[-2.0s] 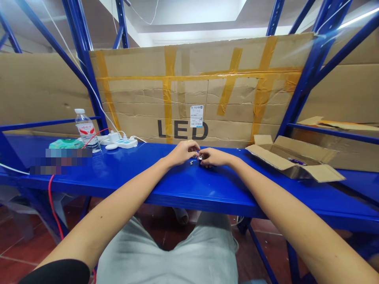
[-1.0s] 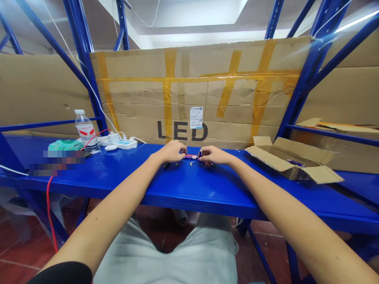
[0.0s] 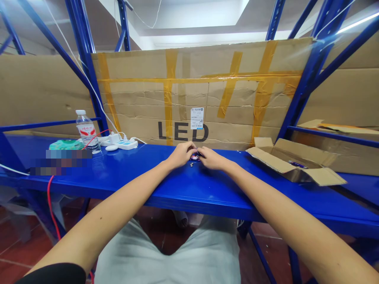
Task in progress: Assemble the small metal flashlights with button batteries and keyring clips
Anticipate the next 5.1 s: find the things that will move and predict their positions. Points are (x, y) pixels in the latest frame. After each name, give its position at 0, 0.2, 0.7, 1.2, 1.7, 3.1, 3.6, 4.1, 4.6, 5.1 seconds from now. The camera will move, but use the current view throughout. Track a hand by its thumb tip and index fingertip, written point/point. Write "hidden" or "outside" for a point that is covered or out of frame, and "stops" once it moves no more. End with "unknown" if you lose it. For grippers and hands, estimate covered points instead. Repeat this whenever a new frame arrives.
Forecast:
right hand: (200, 156)/(195, 157) (200, 151)/(195, 150) (199, 150)/(198, 150) (199, 147)/(202, 155) (199, 149)/(203, 150) (200, 148)/(201, 149) (203, 149)/(201, 149) (202, 151)/(204, 153) (199, 152)/(204, 156) (198, 157)/(201, 152)

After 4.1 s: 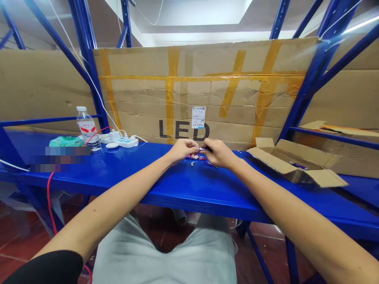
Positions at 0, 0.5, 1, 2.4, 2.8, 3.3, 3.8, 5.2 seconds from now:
blue metal mini flashlight: (203, 148) (204, 151) (205, 151) (199, 151) (193, 146) (187, 139) (195, 151) (194, 152)
left hand: (203, 148)/(198, 151) (201, 152)/(200, 153) (200, 151)/(199, 152) (203, 162)/(203, 146) (202, 156)/(193, 144) (193, 142)/(189, 139) (199, 151)/(194, 156) (198, 148)/(195, 153)
right hand: (203, 151)/(205, 152) (200, 151)/(205, 155) (199, 157)/(202, 151) (196, 147)/(200, 149) (208, 165)/(210, 164) (205, 152)/(204, 154) (197, 156)/(194, 153) (198, 148)/(194, 145)

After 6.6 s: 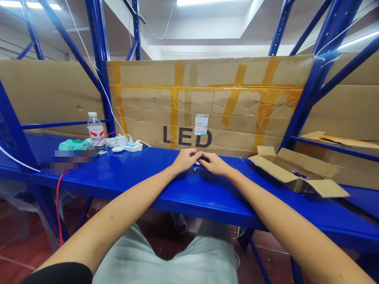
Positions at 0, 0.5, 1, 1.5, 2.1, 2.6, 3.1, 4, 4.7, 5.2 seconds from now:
blue metal mini flashlight: (200, 155) (202, 155) (207, 153) stops
left hand: (202, 152)/(193, 160) (181, 137)/(194, 146) stops
right hand: (198, 160)/(198, 163) (204, 156)/(201, 160) (207, 154)/(203, 157) (207, 153)/(203, 158) (206, 154)/(203, 158) (206, 154)/(202, 156) (207, 154)/(204, 159) (207, 153)/(206, 159) (209, 152)/(209, 158) (208, 154)/(209, 161)

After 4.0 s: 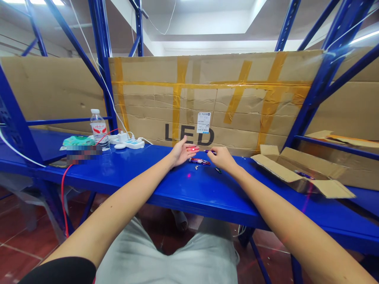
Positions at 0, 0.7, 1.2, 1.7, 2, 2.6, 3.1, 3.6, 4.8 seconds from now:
left hand: (185, 135)/(198, 144) (186, 135)/(198, 144) (185, 135)/(198, 143) (185, 134)/(197, 143) (185, 134)/(198, 143) (196, 149)/(196, 152) (191, 154)/(194, 156) (177, 147)/(179, 149) (181, 163)/(183, 162)
right hand: (209, 152)/(208, 157) (211, 151)/(210, 157) (210, 152)/(211, 159) (208, 152)/(210, 160) (209, 151)/(209, 158) (210, 154)/(208, 156) (214, 159)/(211, 158) (202, 157)/(198, 158) (187, 160)/(190, 164)

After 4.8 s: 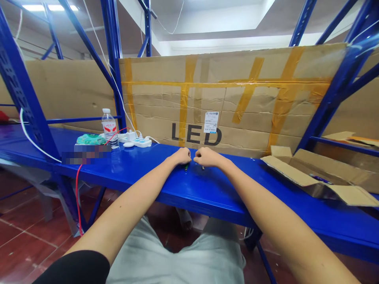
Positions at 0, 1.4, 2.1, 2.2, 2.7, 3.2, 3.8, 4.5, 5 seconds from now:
green metal mini flashlight: (187, 166) (216, 155) (218, 160) (217, 160) (213, 160) (213, 158) (215, 156) stops
left hand: (187, 162)/(189, 161) (207, 168)/(206, 166) (203, 168)/(204, 170) (202, 168)/(204, 170) (204, 170)/(206, 169) (207, 155)/(210, 156) (213, 154)/(217, 156) (208, 155)/(211, 156) (207, 169)/(208, 171)
right hand: (194, 160)/(197, 163) (212, 164)/(213, 162) (212, 167)/(215, 167) (212, 168)/(214, 168) (209, 168)/(212, 168) (210, 166)/(210, 166) (212, 163)/(210, 163) stops

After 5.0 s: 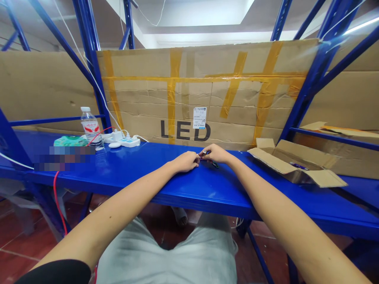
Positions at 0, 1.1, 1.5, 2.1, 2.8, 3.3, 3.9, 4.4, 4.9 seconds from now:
green metal mini flashlight: (205, 154) (203, 154) (199, 154) (198, 150) (196, 149) (197, 150) (197, 150) (197, 150) (199, 153)
left hand: (197, 165)/(198, 166) (189, 160)/(187, 161) (196, 153)/(195, 156) (193, 150)/(190, 153) (194, 152)/(193, 155) (194, 151)/(194, 155) (194, 151)/(195, 155) (195, 151)/(195, 155) (201, 161)/(201, 142)
right hand: (203, 159)/(199, 158) (198, 163)/(201, 156) (197, 161)/(198, 158) (198, 154)/(195, 152) (196, 154)/(198, 154) (197, 152)/(199, 154) (196, 153)/(199, 155) (197, 152)/(200, 156) (195, 144)/(196, 149)

